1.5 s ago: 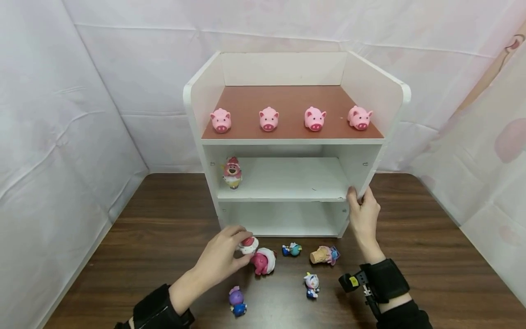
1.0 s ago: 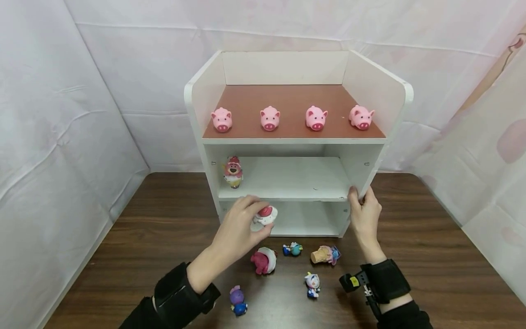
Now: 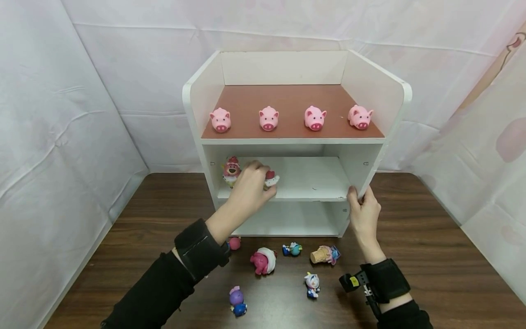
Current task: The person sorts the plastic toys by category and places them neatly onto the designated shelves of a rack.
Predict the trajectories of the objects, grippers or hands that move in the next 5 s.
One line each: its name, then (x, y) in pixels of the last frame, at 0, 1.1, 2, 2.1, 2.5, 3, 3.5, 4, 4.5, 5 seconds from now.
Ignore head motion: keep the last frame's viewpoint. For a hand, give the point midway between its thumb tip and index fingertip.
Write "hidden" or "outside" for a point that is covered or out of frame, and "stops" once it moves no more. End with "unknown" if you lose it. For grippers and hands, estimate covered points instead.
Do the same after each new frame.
pink bear figurine with orange donut: (263, 261) (263, 261) (263, 261) (263, 261) (270, 260) (272, 260) (274, 249) (272, 243) (261, 247) (259, 251)
left hand: (271, 182) (275, 187) (272, 252) (270, 256) (270, 263) (271, 266) (273, 257) (272, 250) (260, 255) (256, 257)

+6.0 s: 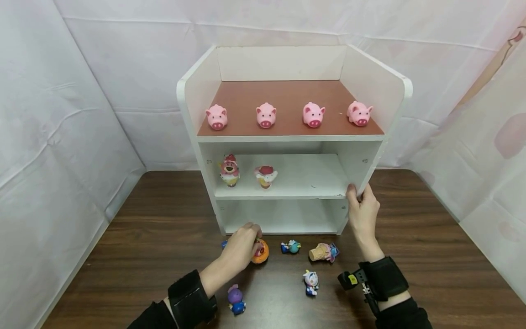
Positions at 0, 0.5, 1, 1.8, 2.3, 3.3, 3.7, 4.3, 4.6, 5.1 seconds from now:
pink bear figurine with orange donut: (260, 251) (258, 251) (257, 250) (262, 253) (278, 240) (306, 186) (308, 178) (308, 175) (308, 174) (302, 170)
left hand: (259, 244) (257, 244) (256, 252) (260, 256) (279, 243) (308, 189) (310, 181) (308, 176) (308, 173) (304, 174)

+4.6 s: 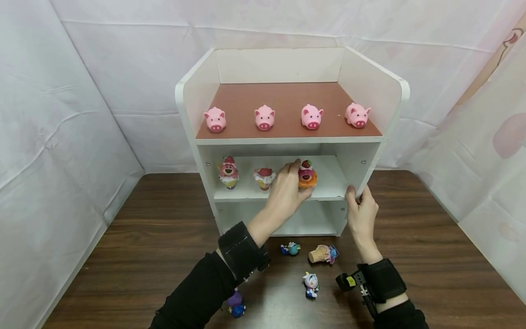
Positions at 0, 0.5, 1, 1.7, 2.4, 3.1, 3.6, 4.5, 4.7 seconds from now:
pink bear figurine with orange donut: (307, 175) (301, 171) (295, 168) (299, 167) (305, 170) (310, 179) (308, 177) (300, 177) (300, 177)
left hand: (307, 174) (303, 176) (298, 162) (297, 165) (305, 165) (312, 174) (310, 170) (270, 188) (247, 192)

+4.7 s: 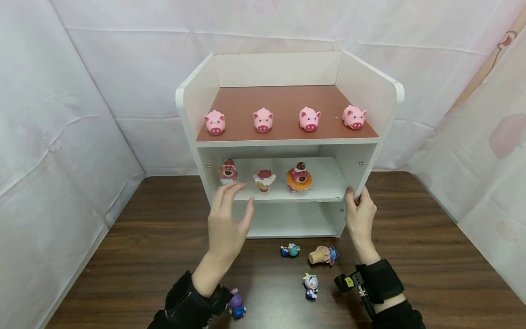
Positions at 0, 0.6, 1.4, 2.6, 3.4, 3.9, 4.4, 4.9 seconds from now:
left hand: (247, 193) (202, 191) (213, 189) stops
right hand: (351, 188) (351, 188) (351, 188) (355, 217) (334, 253) (327, 256) (327, 259) (337, 255)

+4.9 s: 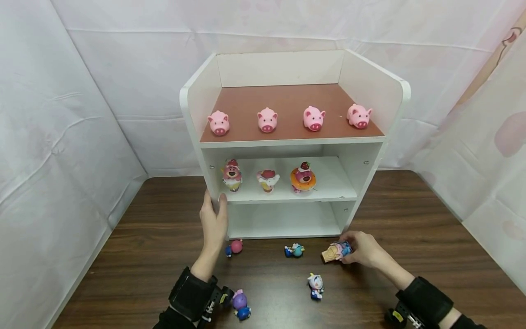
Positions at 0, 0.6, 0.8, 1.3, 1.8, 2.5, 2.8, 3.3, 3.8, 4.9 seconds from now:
blue Stitch ice cream cone figurine: (337, 251) (336, 247) (334, 248) (330, 251) (329, 250) (329, 249) (330, 249) (333, 248) (344, 227) (340, 176)
right hand: (341, 255) (341, 247) (338, 249) (333, 248) (324, 248) (326, 246) (326, 248) (330, 249) (340, 228) (342, 167)

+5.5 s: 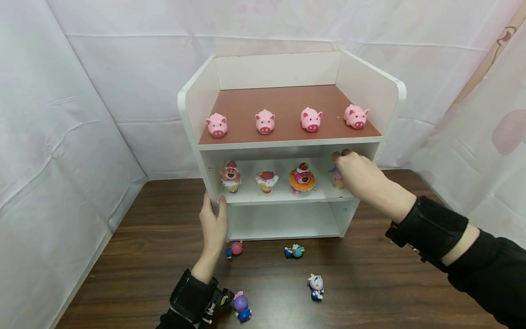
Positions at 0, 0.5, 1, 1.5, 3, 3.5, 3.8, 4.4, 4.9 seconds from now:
white and blue cow figurine: (316, 287) (316, 287) (316, 287) (316, 287) (314, 285) (321, 268) (323, 266) (310, 263) (308, 262)
right hand: (342, 165) (340, 166) (334, 207) (323, 255) (315, 290) (318, 273) (321, 269) (319, 269) (315, 266)

